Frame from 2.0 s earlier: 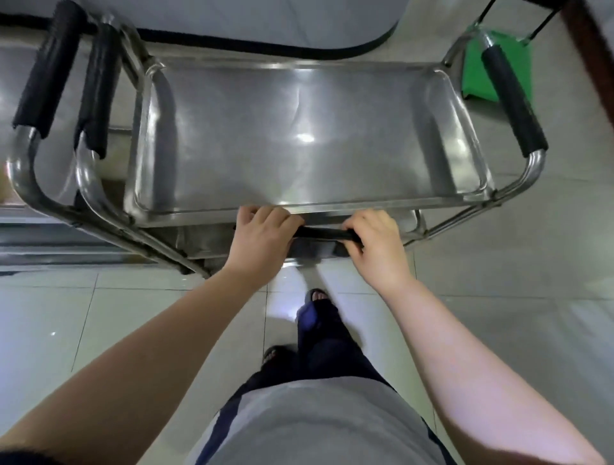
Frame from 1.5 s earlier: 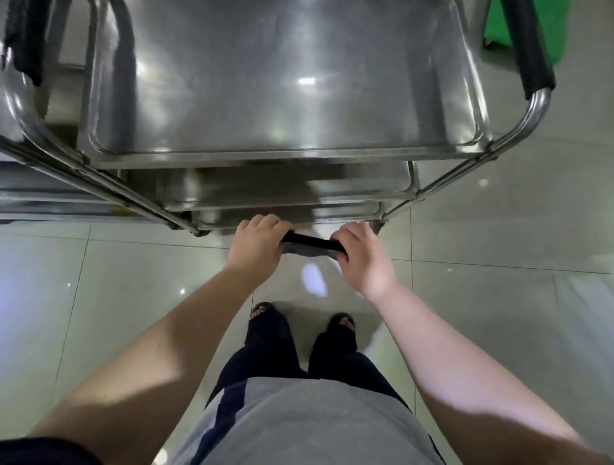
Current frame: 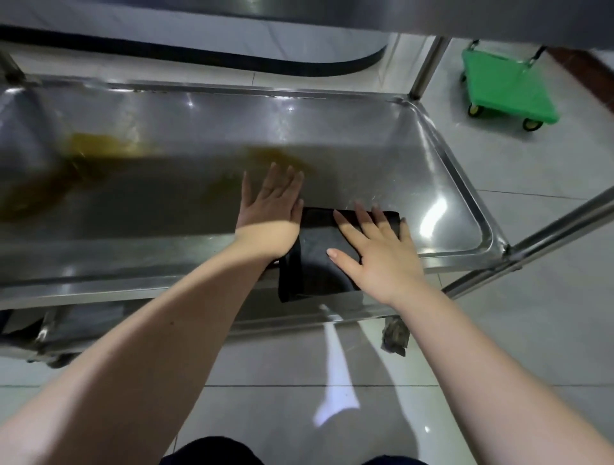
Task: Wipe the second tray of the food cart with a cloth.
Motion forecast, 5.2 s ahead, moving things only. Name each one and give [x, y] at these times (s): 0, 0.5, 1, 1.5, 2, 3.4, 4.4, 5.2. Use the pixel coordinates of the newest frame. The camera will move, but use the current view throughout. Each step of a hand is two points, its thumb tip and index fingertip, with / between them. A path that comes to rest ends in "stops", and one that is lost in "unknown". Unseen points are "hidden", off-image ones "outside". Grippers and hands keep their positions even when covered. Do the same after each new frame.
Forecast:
dark gray folded cloth: [341, 253] [320, 283] [326, 247] [320, 265] [311, 162] [346, 154] [408, 195] [406, 220]
left hand: [298, 195]/[299, 166] [259, 198]/[261, 168] [244, 197]/[248, 170] [243, 196]/[247, 168] [240, 196]/[241, 167] [259, 195]/[255, 167] [261, 195]/[257, 168] [263, 194]/[259, 172]
right hand: [331, 247]/[336, 210] [310, 273]/[321, 232] [295, 234]/[297, 203] [281, 280]/[282, 232] [277, 164]/[289, 140] [311, 150]/[326, 129] [381, 200]/[391, 173] [375, 228]/[385, 196]

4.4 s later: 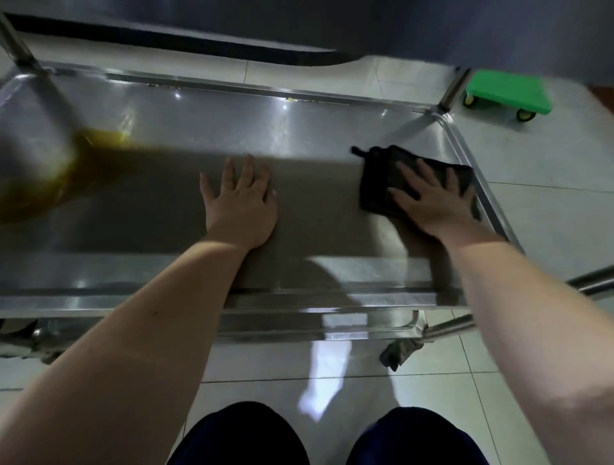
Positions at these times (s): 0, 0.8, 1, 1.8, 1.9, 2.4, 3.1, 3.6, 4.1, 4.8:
dark gray folded cloth: [418, 187] [418, 212] [334, 233] [351, 244] [397, 245] [350, 248] [338, 248] [323, 147] [337, 254] [334, 213]
left hand: [271, 188]/[264, 161] [272, 188]/[267, 165] [268, 190]/[266, 164] [275, 188]/[272, 162] [275, 187]/[272, 162] [276, 188]/[272, 163] [249, 165]/[249, 140] stops
right hand: [391, 192]/[399, 165] [386, 221]/[395, 189] [301, 252]/[303, 210] [325, 263]/[328, 218] [380, 266]/[383, 220] [316, 271]/[318, 223] [293, 258]/[303, 214] [287, 145]/[299, 120] [303, 271]/[299, 226] [298, 224]/[302, 186]

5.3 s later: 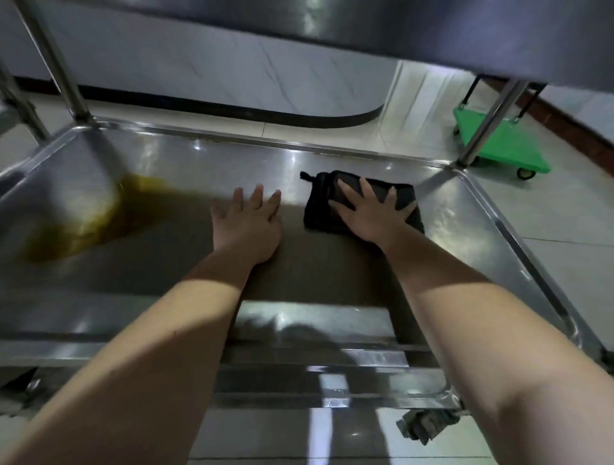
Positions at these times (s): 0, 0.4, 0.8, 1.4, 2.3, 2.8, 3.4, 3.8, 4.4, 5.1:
dark gray folded cloth: [364, 205] [366, 233] [381, 299] [256, 290] [239, 218] [217, 260] [250, 184] [222, 260] [222, 217] [200, 304]
left hand: [274, 211]/[277, 185] [274, 209]/[275, 185] [239, 208]/[247, 186] [177, 225]/[189, 199] [271, 209]/[261, 179] [253, 257]/[248, 218] [300, 184]/[288, 161] [287, 272]/[279, 231] [281, 218]/[266, 187] [272, 325]/[259, 272]
right hand: [329, 202]/[341, 181] [330, 234]/[339, 205] [337, 308]/[341, 264] [195, 303]/[218, 254] [317, 226]/[318, 203] [305, 234]/[307, 208] [305, 234]/[307, 205] [306, 232]/[310, 206] [303, 243]/[306, 217] [303, 257]/[305, 231]

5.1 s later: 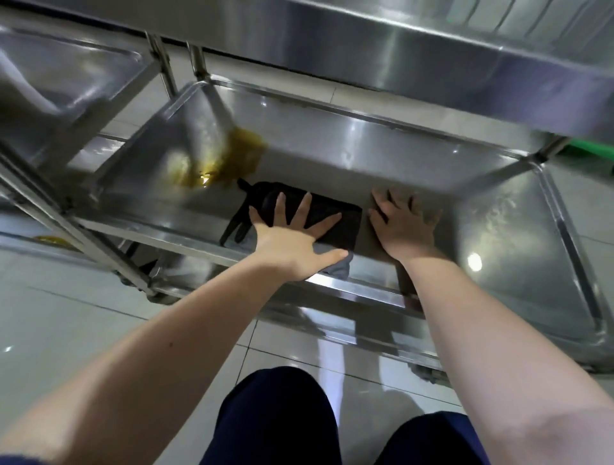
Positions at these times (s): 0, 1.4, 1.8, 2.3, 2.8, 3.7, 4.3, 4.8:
dark gray folded cloth: [296, 227] [167, 193] [147, 184] [148, 202] [154, 218] [209, 133] [172, 197] [222, 168]
left hand: [345, 250]/[338, 213] [216, 205]/[210, 170] [196, 193]/[189, 160] [196, 221]/[192, 182] [208, 234]/[199, 194] [253, 137]/[248, 112] [221, 212]/[218, 172] [272, 179]/[269, 147]
right hand: [371, 209]/[374, 190] [281, 193]/[298, 168] [247, 205]/[259, 174] [245, 211]/[255, 177] [252, 211]/[266, 176] [256, 197]/[273, 165] [279, 188]/[283, 165] [288, 190]/[296, 162]

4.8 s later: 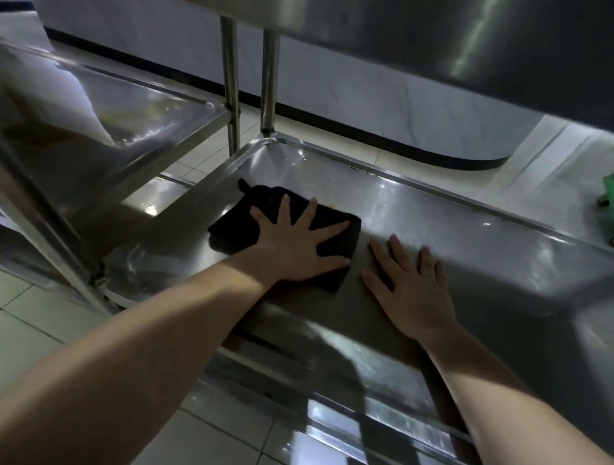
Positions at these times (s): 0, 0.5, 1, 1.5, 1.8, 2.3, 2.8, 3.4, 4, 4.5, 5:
dark gray folded cloth: [288, 235] [291, 255] [311, 202] [248, 277] [270, 201] [258, 192] [207, 281] [261, 196] [191, 272] [255, 302] [354, 340]
left hand: [347, 258]/[346, 217] [348, 287]/[351, 242] [364, 220]/[359, 190] [299, 310]/[306, 255] [315, 223]/[314, 186] [298, 211]/[295, 177] [255, 324]/[262, 261] [303, 219]/[300, 181] [243, 307]/[240, 249] [327, 342]/[311, 274] [431, 405]/[418, 325]
right hand: [365, 273]/[374, 238] [365, 269]/[373, 236] [363, 273]/[371, 239] [358, 273]/[369, 239] [360, 276]/[365, 239] [338, 312]/[319, 268] [340, 309]/[322, 260] [340, 305]/[321, 262] [339, 310]/[322, 262] [341, 294]/[340, 255] [436, 280]/[436, 250]

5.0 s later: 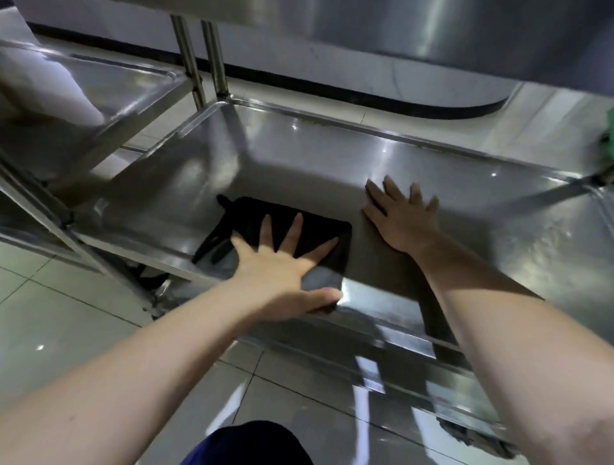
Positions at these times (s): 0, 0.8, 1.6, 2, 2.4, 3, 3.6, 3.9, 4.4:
dark gray folded cloth: [278, 249] [291, 216] [384, 256] [392, 250] [472, 296] [450, 455] [492, 367] [463, 390] [458, 368]
left hand: [338, 292]/[335, 236] [343, 248]/[339, 202] [418, 304]/[412, 254] [379, 301]/[377, 262] [424, 258]/[430, 242] [426, 440]/[429, 428] [468, 365]/[470, 355] [437, 405]/[434, 390] [408, 347]/[401, 317]
right hand: [366, 206]/[370, 182] [373, 206]/[373, 183] [425, 265]/[418, 250] [433, 283]/[418, 265] [507, 292]/[504, 249] [480, 464]/[478, 449] [519, 381]/[515, 365] [485, 436]/[474, 415] [431, 365]/[445, 339]

